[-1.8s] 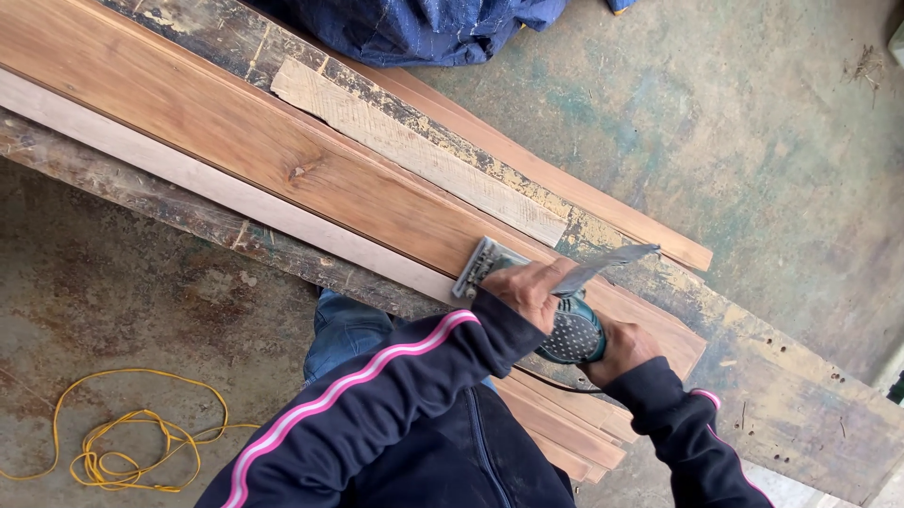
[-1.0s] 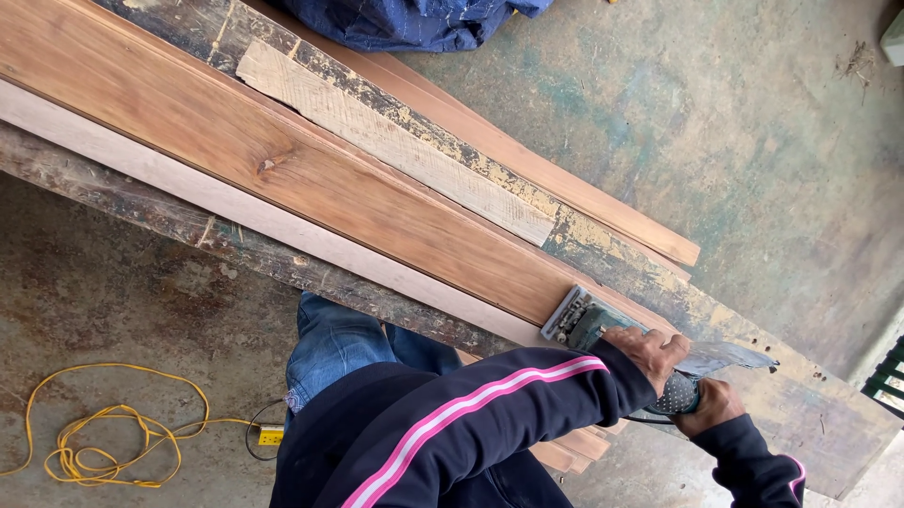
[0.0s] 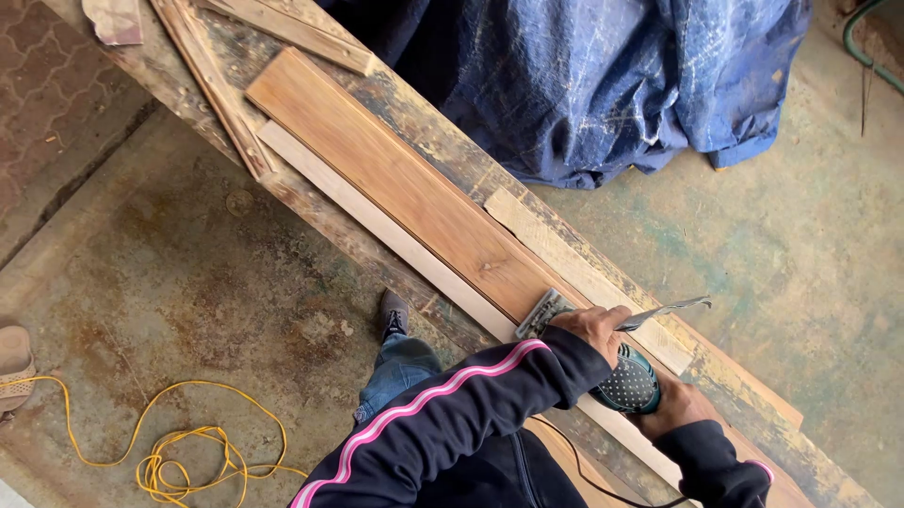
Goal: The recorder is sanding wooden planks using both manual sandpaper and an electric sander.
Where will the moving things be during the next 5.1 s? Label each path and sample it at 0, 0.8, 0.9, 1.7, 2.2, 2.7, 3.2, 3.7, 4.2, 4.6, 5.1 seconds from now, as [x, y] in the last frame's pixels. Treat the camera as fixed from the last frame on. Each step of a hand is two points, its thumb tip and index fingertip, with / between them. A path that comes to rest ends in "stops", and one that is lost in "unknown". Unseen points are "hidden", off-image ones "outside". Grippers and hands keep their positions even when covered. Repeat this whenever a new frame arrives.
teal electric sander: [617, 373] [412, 176] [399, 163] [499, 259] [587, 330] [551, 279] [427, 162] [298, 59] [316, 78] [415, 161] [531, 272]
gray-white sandpaper sheet: [661, 310] [441, 91] [427, 75] [524, 181] [622, 256] [582, 200] [446, 74] outside outside [441, 74] [568, 194]
left hand: [617, 333]/[624, 314] [409, 106]/[414, 102] [395, 89]/[401, 85] [488, 203]/[498, 182] [576, 281]/[585, 261] [540, 226]/[549, 205] [412, 100]/[422, 88] outside [304, 3]/[318, 6] [406, 96]/[415, 85] [526, 214]/[537, 195]
right hand: [624, 408]/[639, 385] [427, 213]/[440, 196] [418, 201]/[432, 185] [508, 293]/[526, 275] [599, 371]/[613, 349] [562, 314]/[583, 298] [443, 200]/[463, 184] [317, 93]/[333, 81] [331, 114]/[350, 104] [426, 201]/[446, 186] [537, 317]/[563, 302]

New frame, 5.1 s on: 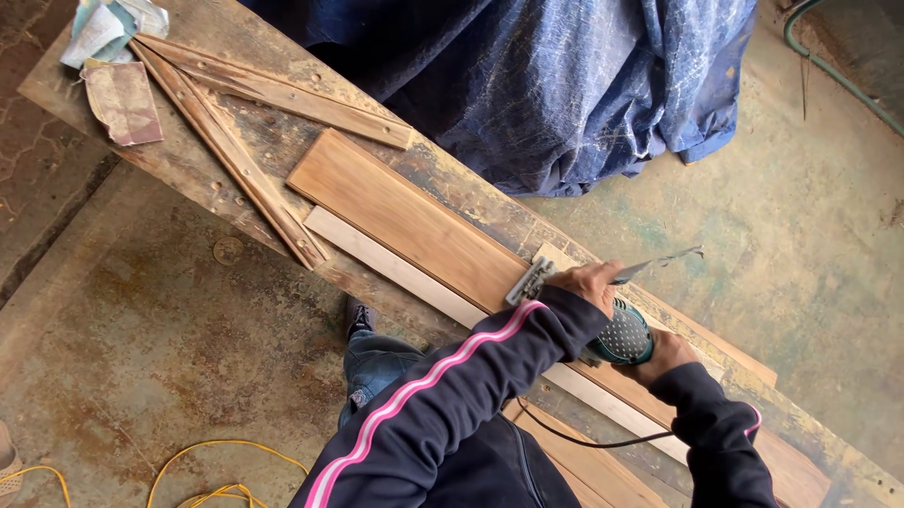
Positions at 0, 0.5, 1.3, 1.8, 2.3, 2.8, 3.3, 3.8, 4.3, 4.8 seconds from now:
teal electric sander: [612, 330] [645, 363] [461, 246] [335, 150] [391, 191] [541, 303] [648, 381] [624, 362] [511, 291] [380, 200]
gray-white sandpaper sheet: [654, 264] [686, 305] [485, 163] [333, 39] [401, 92] [569, 228] [693, 330] [664, 306] [532, 218] [388, 102]
left hand: [611, 283]/[619, 263] [641, 326]/[649, 306] [442, 190]/[451, 175] [301, 61]/[307, 65] [364, 114]/[372, 107] [526, 254]/[538, 234] [641, 352]/[651, 328] [612, 330]/[623, 305] [492, 242]/[498, 223] [351, 125]/[358, 120]
right hand: [616, 367]/[634, 347] [649, 395]/[663, 375] [476, 278]/[492, 253] [360, 187]/[380, 164] [410, 223]/[422, 200] [552, 335]/[566, 311] [658, 413]/[669, 392] [635, 395]/[644, 368] [527, 322]/[535, 283] [400, 233]/[414, 198]

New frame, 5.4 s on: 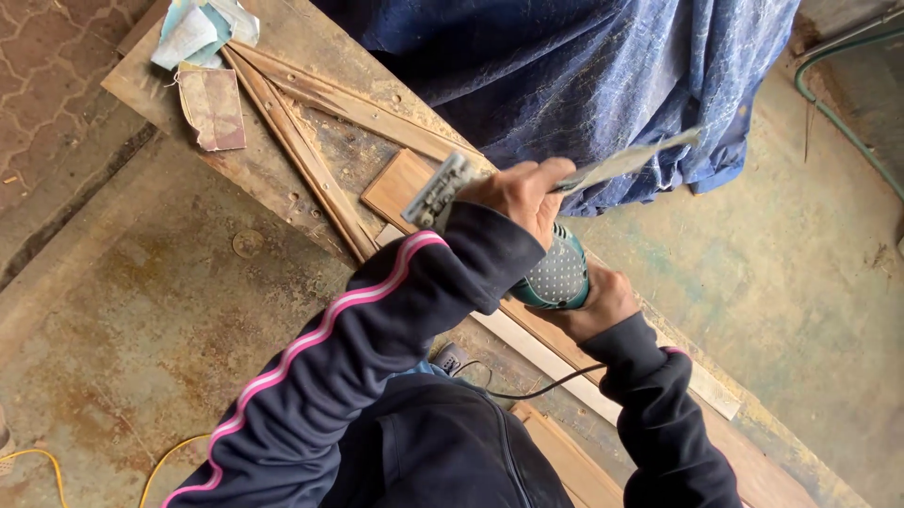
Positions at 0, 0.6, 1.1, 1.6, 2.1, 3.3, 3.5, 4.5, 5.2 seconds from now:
teal electric sander: [544, 264] [573, 328] [570, 316] [622, 381] [699, 453] outside outside outside [671, 386]
gray-white sandpaper sheet: [629, 158] [623, 259] [614, 248] [675, 326] [762, 424] outside outside outside outside
left hand: [560, 191]/[567, 163] [578, 271]/[588, 254] [583, 253]/[580, 242] [638, 335]/[638, 322] [721, 419]/[725, 408] outside outside outside outside/[800, 181]
right hand: [534, 305]/[549, 271] [565, 358]/[583, 333] [569, 344]/[589, 323] [622, 410]/[638, 394] [702, 486]/[707, 457] outside outside unknown

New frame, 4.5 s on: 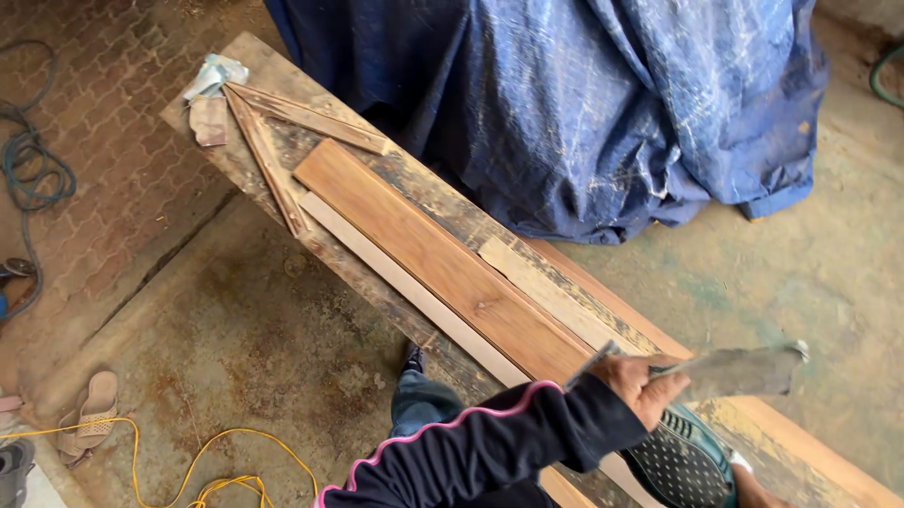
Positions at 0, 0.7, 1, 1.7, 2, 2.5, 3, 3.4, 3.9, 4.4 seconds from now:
teal electric sander: [675, 454] [262, 122] [350, 170] [450, 237] [496, 295] [612, 403] outside outside outside outside
gray-white sandpaper sheet: [734, 373] outside [361, 77] [454, 156] [460, 170] [462, 242] [482, 264] [470, 270] [477, 269] [478, 264]
left hand: [683, 374]/[681, 368] outside [332, 86]/[341, 94] [429, 165]/[433, 173] [439, 193]/[442, 204] [456, 260]/[453, 255] [476, 278]/[466, 278] [464, 285]/[453, 283] [472, 282]/[462, 272] [474, 278]/[463, 269]

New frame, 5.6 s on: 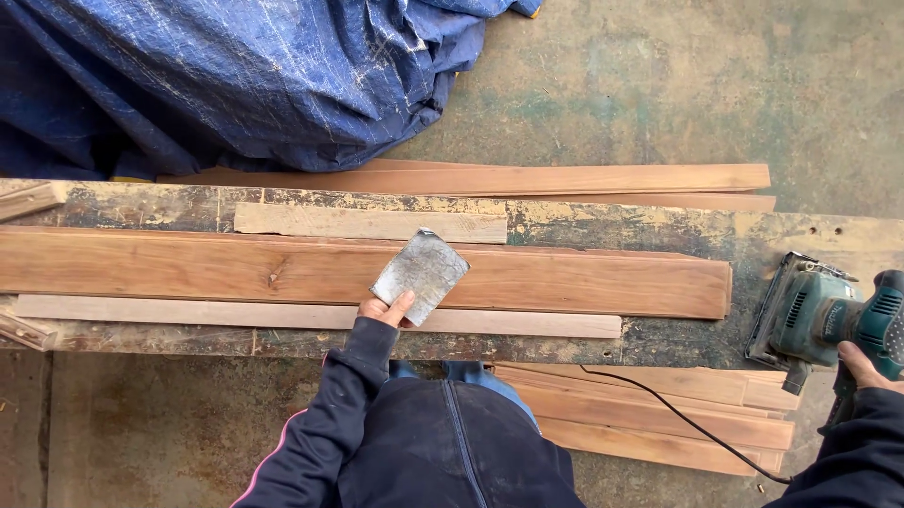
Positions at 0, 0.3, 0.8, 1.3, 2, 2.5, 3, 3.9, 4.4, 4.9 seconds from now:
teal electric sander: [842, 322] [856, 295] stops
gray-white sandpaper sheet: [420, 277] [463, 297] [591, 284] [538, 267] [422, 277] [507, 270] [553, 271] [491, 262] [581, 273] [623, 245]
left hand: [410, 294]/[415, 296] [450, 309]/[452, 302] [372, 266]/[365, 220] [364, 262]/[362, 219] [363, 260]/[360, 217] [361, 258]/[359, 215] [361, 258]/[359, 215] [356, 253]/[358, 216] [440, 271]/[437, 231] [444, 270]/[439, 230]
right hand: [844, 347]/[857, 351] [608, 332]/[634, 290] [556, 291]/[568, 265] [525, 276]/[537, 258] [441, 285]/[444, 264] [498, 280]/[501, 265] [525, 282]/[531, 265] [483, 281]/[478, 251] [574, 291]/[567, 265] [610, 258]/[608, 239]

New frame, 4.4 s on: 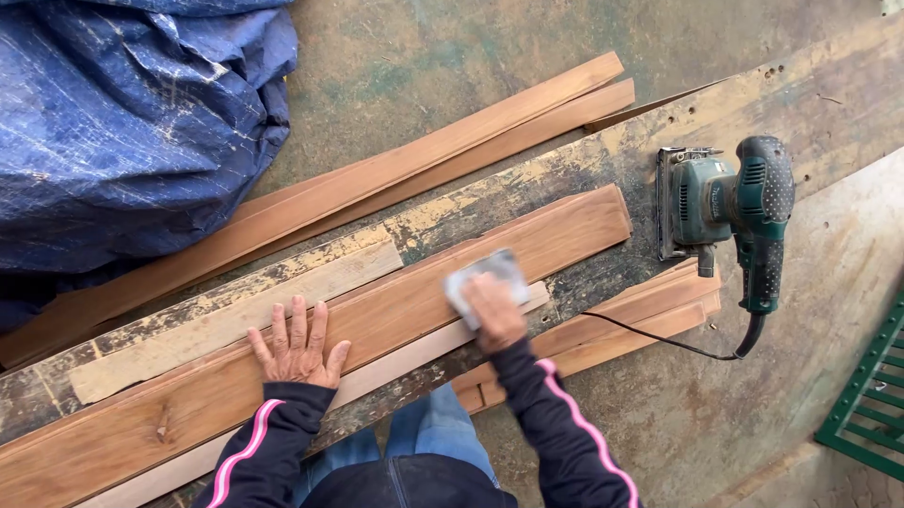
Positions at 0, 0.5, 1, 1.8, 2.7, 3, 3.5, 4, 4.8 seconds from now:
gray-white sandpaper sheet: [486, 286] [515, 241] [586, 214] [471, 313] [438, 294] [553, 264] [483, 309] [410, 306] [303, 393]
left hand: [344, 344]/[320, 306] [346, 345]/[321, 306] [346, 342]/[321, 303] [343, 343]/[318, 304] [341, 342]/[316, 303] [270, 377]/[218, 342] [231, 409]/[175, 373] [230, 425]/[175, 375] [229, 429]/[174, 380]
right hand: [487, 307]/[469, 285] [508, 257]/[499, 241] [567, 232]/[560, 210] [490, 312]/[476, 293] [453, 309]/[434, 280] [529, 285]/[519, 256] [454, 324]/[446, 300] [395, 333]/[371, 309] [326, 402]/[299, 386]

